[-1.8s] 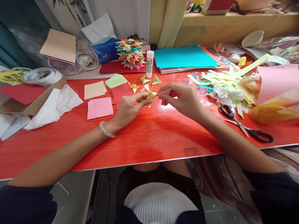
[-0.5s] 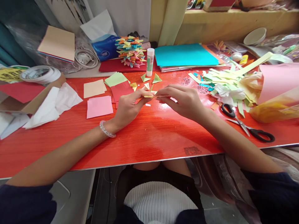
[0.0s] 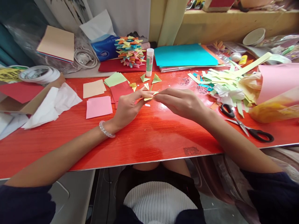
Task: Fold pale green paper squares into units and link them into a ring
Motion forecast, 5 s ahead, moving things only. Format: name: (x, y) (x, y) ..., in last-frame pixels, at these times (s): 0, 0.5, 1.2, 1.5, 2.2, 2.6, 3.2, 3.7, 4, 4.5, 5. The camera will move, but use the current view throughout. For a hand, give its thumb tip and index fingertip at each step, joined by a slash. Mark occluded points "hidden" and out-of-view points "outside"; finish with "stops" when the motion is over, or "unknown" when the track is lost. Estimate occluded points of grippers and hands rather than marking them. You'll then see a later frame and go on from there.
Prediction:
left hand: (150, 100)/(154, 97) (154, 100)/(153, 98) (152, 99)/(149, 99) (151, 98)/(148, 99) (151, 99)/(151, 98) (149, 100)/(152, 98) (148, 100)/(154, 100) (150, 102)/(154, 100) (152, 102)/(154, 100) (153, 103)/(156, 102) (153, 105)/(155, 104)
right hand: (163, 100)/(154, 100) (165, 103)/(154, 102) (162, 104)/(152, 103) (158, 99)/(152, 99) (160, 99)/(153, 100) (159, 100)/(154, 100) (160, 101)/(154, 101) (159, 98)/(155, 99) (160, 98)/(156, 101) (159, 99)/(158, 103) (159, 100)/(159, 104)

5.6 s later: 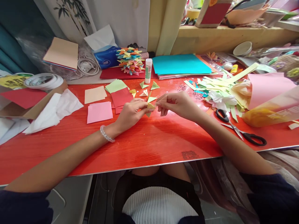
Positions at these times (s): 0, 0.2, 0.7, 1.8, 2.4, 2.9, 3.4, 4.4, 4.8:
left hand: (153, 110)/(153, 112) (154, 110)/(152, 113) (153, 109)/(154, 111) (152, 109)/(152, 107) stops
right hand: (156, 103)/(158, 108) (156, 104)/(159, 109) (156, 104)/(158, 109) (159, 106)/(154, 107) (161, 107)/(155, 109) (154, 104)/(156, 108) stops

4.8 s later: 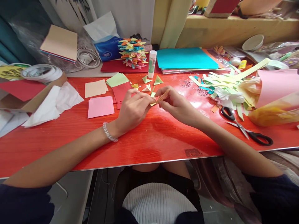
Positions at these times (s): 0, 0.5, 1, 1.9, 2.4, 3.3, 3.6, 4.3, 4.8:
linked green, yellow and peach origami units: (156, 102) (155, 102) (155, 103) (154, 100) (154, 95) (147, 97) (148, 99) (147, 98) (147, 101)
left hand: (154, 103)/(155, 102) (157, 104)/(155, 103) (157, 107)/(157, 107) (157, 104)/(156, 103) (154, 100)/(155, 96) (152, 96)/(148, 105) (159, 100)/(150, 107) (159, 100)/(151, 105) (153, 102)/(150, 107)
right hand: (158, 101)/(165, 103) (159, 100)/(165, 102) (160, 103)/(166, 103) (159, 99)/(167, 105) (165, 92)/(164, 94) (157, 103)/(159, 79) (160, 103)/(160, 104) (155, 108)/(156, 108) (153, 106)/(155, 107)

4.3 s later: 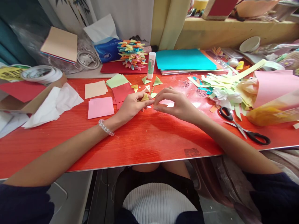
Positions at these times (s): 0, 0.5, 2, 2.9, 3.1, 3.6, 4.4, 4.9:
linked green, yellow and peach origami units: (147, 99) (146, 101) (151, 99) (151, 101) stops
left hand: (158, 101)/(150, 105) (153, 103)/(149, 108) (156, 100)/(150, 99) (152, 102)/(151, 104) (152, 101)/(151, 103) (151, 102)/(150, 102) (150, 102)/(152, 103) (151, 103)/(153, 101)
right hand: (154, 109)/(156, 108) (153, 106)/(154, 108) (162, 97)/(161, 100) (161, 100)/(155, 104) (160, 102)/(156, 104) (161, 102)/(156, 105) (162, 100)/(156, 103) (163, 100)/(158, 102)

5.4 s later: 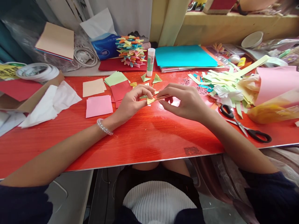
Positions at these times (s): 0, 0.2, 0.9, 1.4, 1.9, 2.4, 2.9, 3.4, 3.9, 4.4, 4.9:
left hand: (150, 101)/(152, 100) (149, 101)/(152, 100) (153, 100)/(153, 100) (158, 103)/(156, 105) (159, 106)/(157, 110) (159, 106)/(157, 110) (157, 104)/(155, 107) (154, 103)/(154, 100) (154, 102)/(154, 99) (154, 102)/(155, 100) (153, 102)/(156, 100)
right hand: (162, 101)/(158, 100) (164, 102)/(158, 101) (159, 97)/(159, 101) (159, 95)/(160, 101) (157, 96)/(160, 103) (158, 97)/(159, 103) (157, 94)/(155, 97) (160, 96)/(153, 94) (159, 97)/(153, 93) (157, 98)/(153, 92) (158, 98)/(163, 99)

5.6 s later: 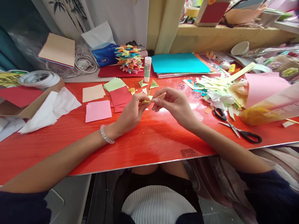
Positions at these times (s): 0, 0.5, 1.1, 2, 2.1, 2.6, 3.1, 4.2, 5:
left hand: (150, 105)/(150, 100) (149, 104)/(153, 101) (152, 104)/(150, 100) (149, 98)/(149, 99) (150, 99)/(150, 100) (150, 100)/(151, 98) (149, 100)/(152, 99) (150, 102)/(152, 100) (156, 105)/(153, 101)
right hand: (154, 100)/(154, 100) (154, 102)/(155, 100) (160, 91)/(167, 98) (155, 97)/(155, 89) (156, 96)/(155, 96) (155, 98)/(158, 102) (157, 101)/(154, 101) (153, 100)/(153, 102) (155, 92)/(155, 98)

